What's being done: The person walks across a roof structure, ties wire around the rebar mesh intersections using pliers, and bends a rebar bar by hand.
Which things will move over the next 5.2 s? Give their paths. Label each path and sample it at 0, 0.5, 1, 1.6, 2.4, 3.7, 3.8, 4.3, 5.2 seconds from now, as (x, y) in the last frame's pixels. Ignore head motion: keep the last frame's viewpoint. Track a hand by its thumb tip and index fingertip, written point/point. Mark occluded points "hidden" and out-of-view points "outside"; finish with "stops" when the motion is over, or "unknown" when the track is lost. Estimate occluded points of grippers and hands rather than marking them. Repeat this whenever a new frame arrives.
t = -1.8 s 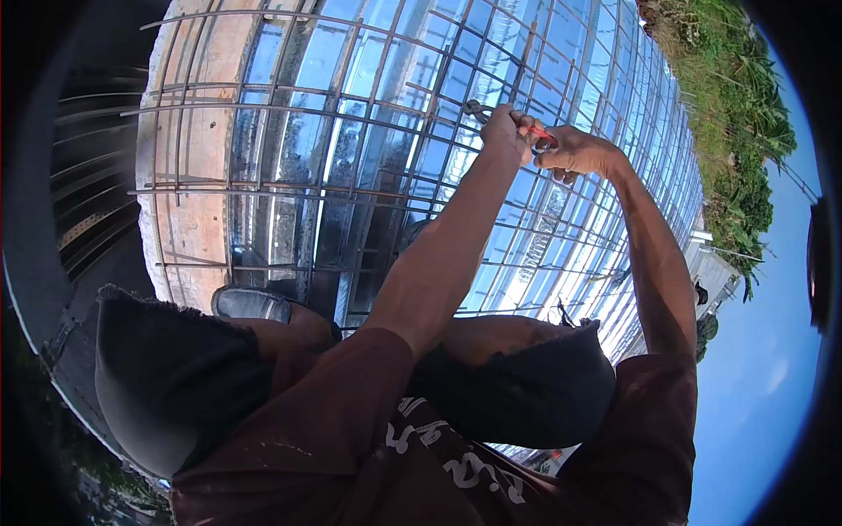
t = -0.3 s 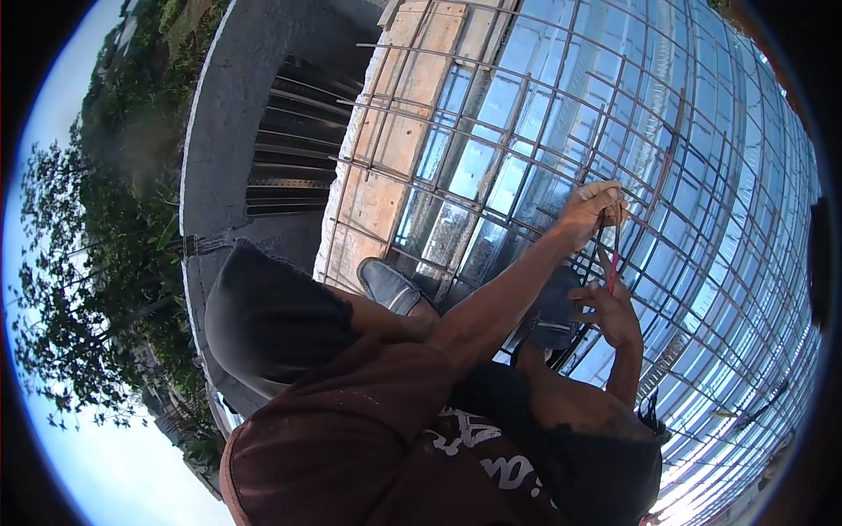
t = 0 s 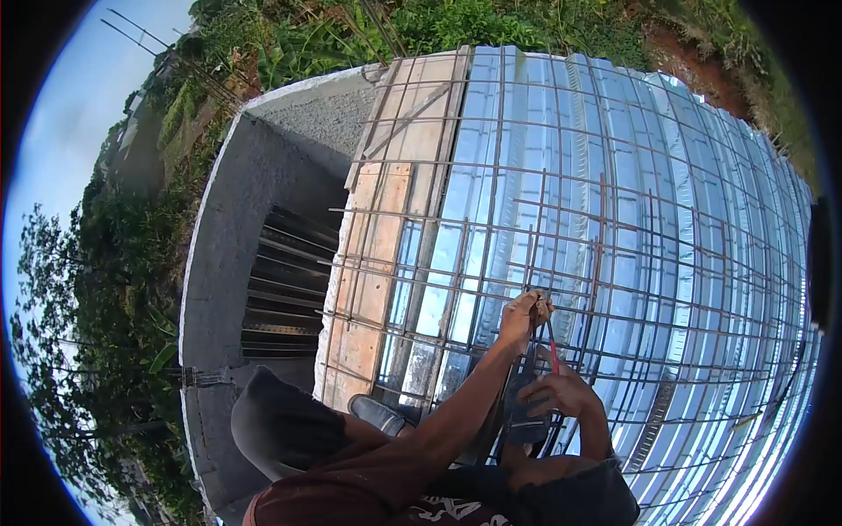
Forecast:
red-handled pliers: (547, 339) (522, 332) (535, 318) (595, 296) (603, 306) stops
thin tie wire: hidden hidden hidden hidden hidden hidden (780, 352) (539, 284) (441, 316)
left hand: (535, 291)/(545, 293) (497, 268)/(505, 274) (364, 225)/(360, 219) (484, 266)/(464, 247) (491, 277)/(474, 255) (482, 270)/(467, 254) (493, 259)/(479, 245) (502, 230)/(519, 227) (379, 252)/(386, 237)
right hand: (541, 380)/(544, 352) (533, 386)/(531, 349) (533, 372)/(531, 334) (583, 333)/(588, 344) (708, 395)/(714, 394) (762, 380)/(762, 377) (776, 350)/(779, 344) (559, 319)/(554, 307) (503, 385)/(498, 377)

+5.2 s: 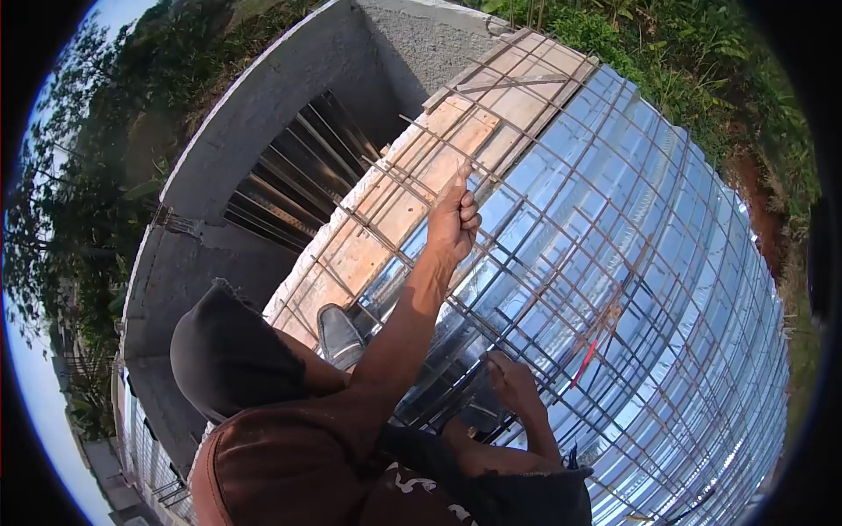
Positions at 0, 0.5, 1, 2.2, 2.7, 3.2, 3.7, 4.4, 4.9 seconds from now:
thin tie wire: (478, 270) (461, 281) (465, 286) (523, 271) (519, 276) (545, 270) (565, 280) (554, 277) (559, 282)
left hand: (457, 177)/(467, 168) (419, 162)/(432, 160) (420, 153)/(436, 152) (518, 215)/(525, 209) (502, 206)/(508, 202) (547, 229)/(541, 222) (567, 274)/(566, 258) (559, 249)/(560, 256) (566, 264)/(565, 266)
right hand: (493, 364)/(489, 354) (495, 359)/(489, 349) (496, 368)/(489, 360) (524, 312)/(523, 302) (532, 317)/(522, 322) (560, 292)/(548, 292) (574, 287)/(562, 288) (569, 302)/(556, 288) (562, 290)/(551, 292)

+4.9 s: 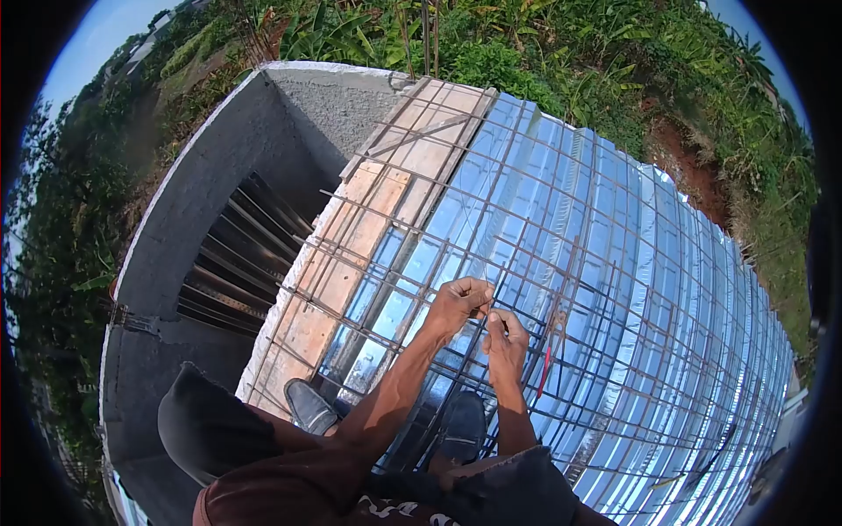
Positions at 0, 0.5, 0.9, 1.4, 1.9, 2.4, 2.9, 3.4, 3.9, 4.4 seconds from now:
thin tie wire: (489, 308) (495, 307) (494, 311) (486, 313) (488, 314) (484, 309) (412, 275) (408, 284) (445, 311) (473, 322)
left hand: (491, 290)/(491, 293) (494, 298)/(495, 299) (494, 300)/(496, 300) (486, 288)/(484, 288) (489, 293)/(489, 291) (483, 288)/(487, 293) (361, 159)/(376, 161) (333, 164)/(336, 159) (353, 176)/(358, 157) (396, 188)/(421, 168)
right hand: (494, 314)/(485, 318) (497, 309)/(495, 314) (497, 319)/(499, 314) (498, 321)/(496, 319) (499, 315)/(494, 313) (489, 317)/(487, 318) (451, 378)/(446, 374) (477, 387)/(468, 386) (499, 419)/(487, 413) (496, 423)/(483, 417)

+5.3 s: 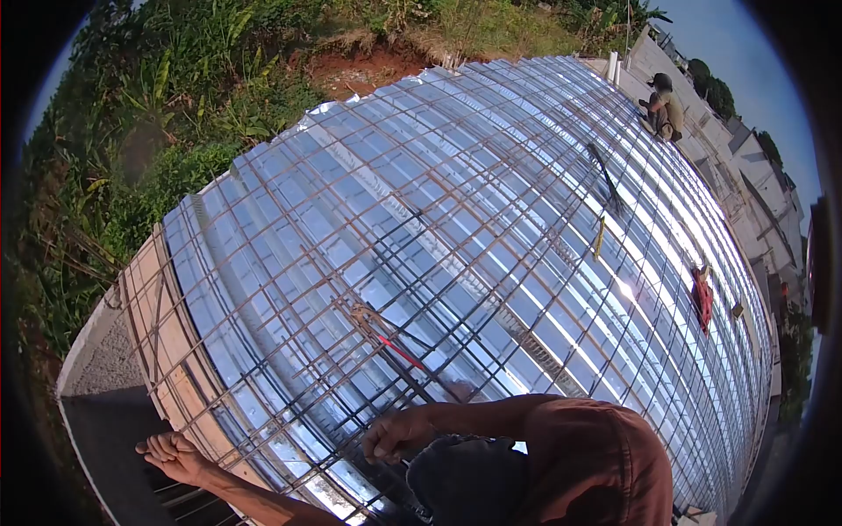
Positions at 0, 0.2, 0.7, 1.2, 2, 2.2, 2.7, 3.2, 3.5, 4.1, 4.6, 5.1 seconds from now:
thin tie wire: (263, 454) (260, 452) (255, 441) (250, 452) (259, 473) (268, 478) (258, 453) (245, 454) (244, 475) (249, 448) (244, 472) (241, 459)
left hand: (140, 453)/(141, 448) (140, 450)/(143, 451) (144, 440)/(134, 421) (145, 447)/(136, 429) (161, 458)/(155, 448) (162, 459)/(157, 451) (162, 451)/(156, 439) (171, 454)/(165, 443) (158, 455)/(155, 441) (177, 431)/(181, 418) (155, 452)/(155, 445) (158, 447)/(161, 441)
right hand: (378, 457)/(372, 462) (374, 457)/(368, 463) (383, 459)/(377, 464) (379, 468)/(375, 472) (383, 468)/(380, 473) (386, 472)/(384, 476) (371, 440)/(374, 438) (330, 450)/(320, 441) (329, 479)/(327, 474) (323, 462)/(320, 458) (338, 467)/(340, 472) (328, 436)/(326, 448)

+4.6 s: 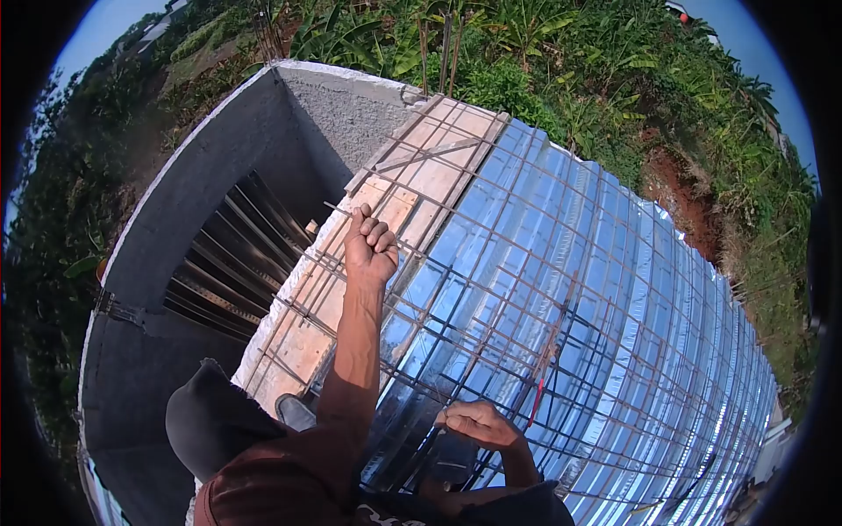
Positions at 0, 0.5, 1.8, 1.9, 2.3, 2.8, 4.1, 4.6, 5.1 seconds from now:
thin tie wire: (405, 322) (433, 321) (454, 325) (447, 326) (452, 336) (487, 314) (472, 298) (448, 295) (428, 315)
left hand: (354, 206)/(364, 206) (366, 211)/(378, 213) (454, 257)/(467, 260) (449, 253)/(462, 258) (447, 245)/(461, 248) (455, 260)/(472, 254) (383, 216)/(401, 220) (350, 214)/(370, 213) (386, 223)/(400, 218)
right hand: (465, 414)/(448, 412) (515, 400)/(495, 401) (458, 382)/(453, 380) (452, 388)/(446, 387) (474, 387)/(470, 392) (512, 357)/(498, 359) (533, 362)/(520, 365) (533, 360)/(518, 369) (465, 379)/(462, 378)

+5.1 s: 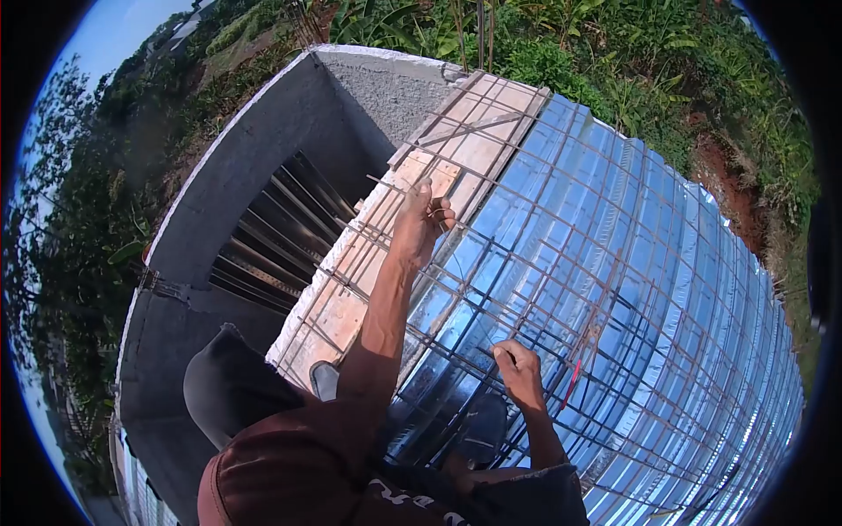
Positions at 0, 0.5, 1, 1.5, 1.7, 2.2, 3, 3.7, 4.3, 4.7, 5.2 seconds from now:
thin tie wire: (463, 281) (502, 285) (486, 272) (478, 307) (511, 286) (493, 267) (500, 282) (480, 274) (473, 291) (466, 292) (452, 295)
left hand: (422, 188)/(437, 184) (465, 220)/(480, 217) (430, 202)/(439, 195) (471, 228)/(493, 237) (474, 223)/(495, 236) (422, 199)/(442, 213) (430, 204)/(444, 219) (390, 182)/(400, 193) (445, 203)/(464, 199) (445, 209)/(456, 204) (427, 205)/(436, 198)
right hand: (498, 351)/(496, 350) (540, 338)/(525, 341) (514, 335)/(503, 341) (487, 352)/(484, 358) (525, 330)/(517, 339) (544, 329)/(526, 335) (543, 347)/(526, 349) (541, 353)/(519, 358) (488, 368)/(477, 371) (485, 367)/(473, 374) (469, 384)/(462, 388)

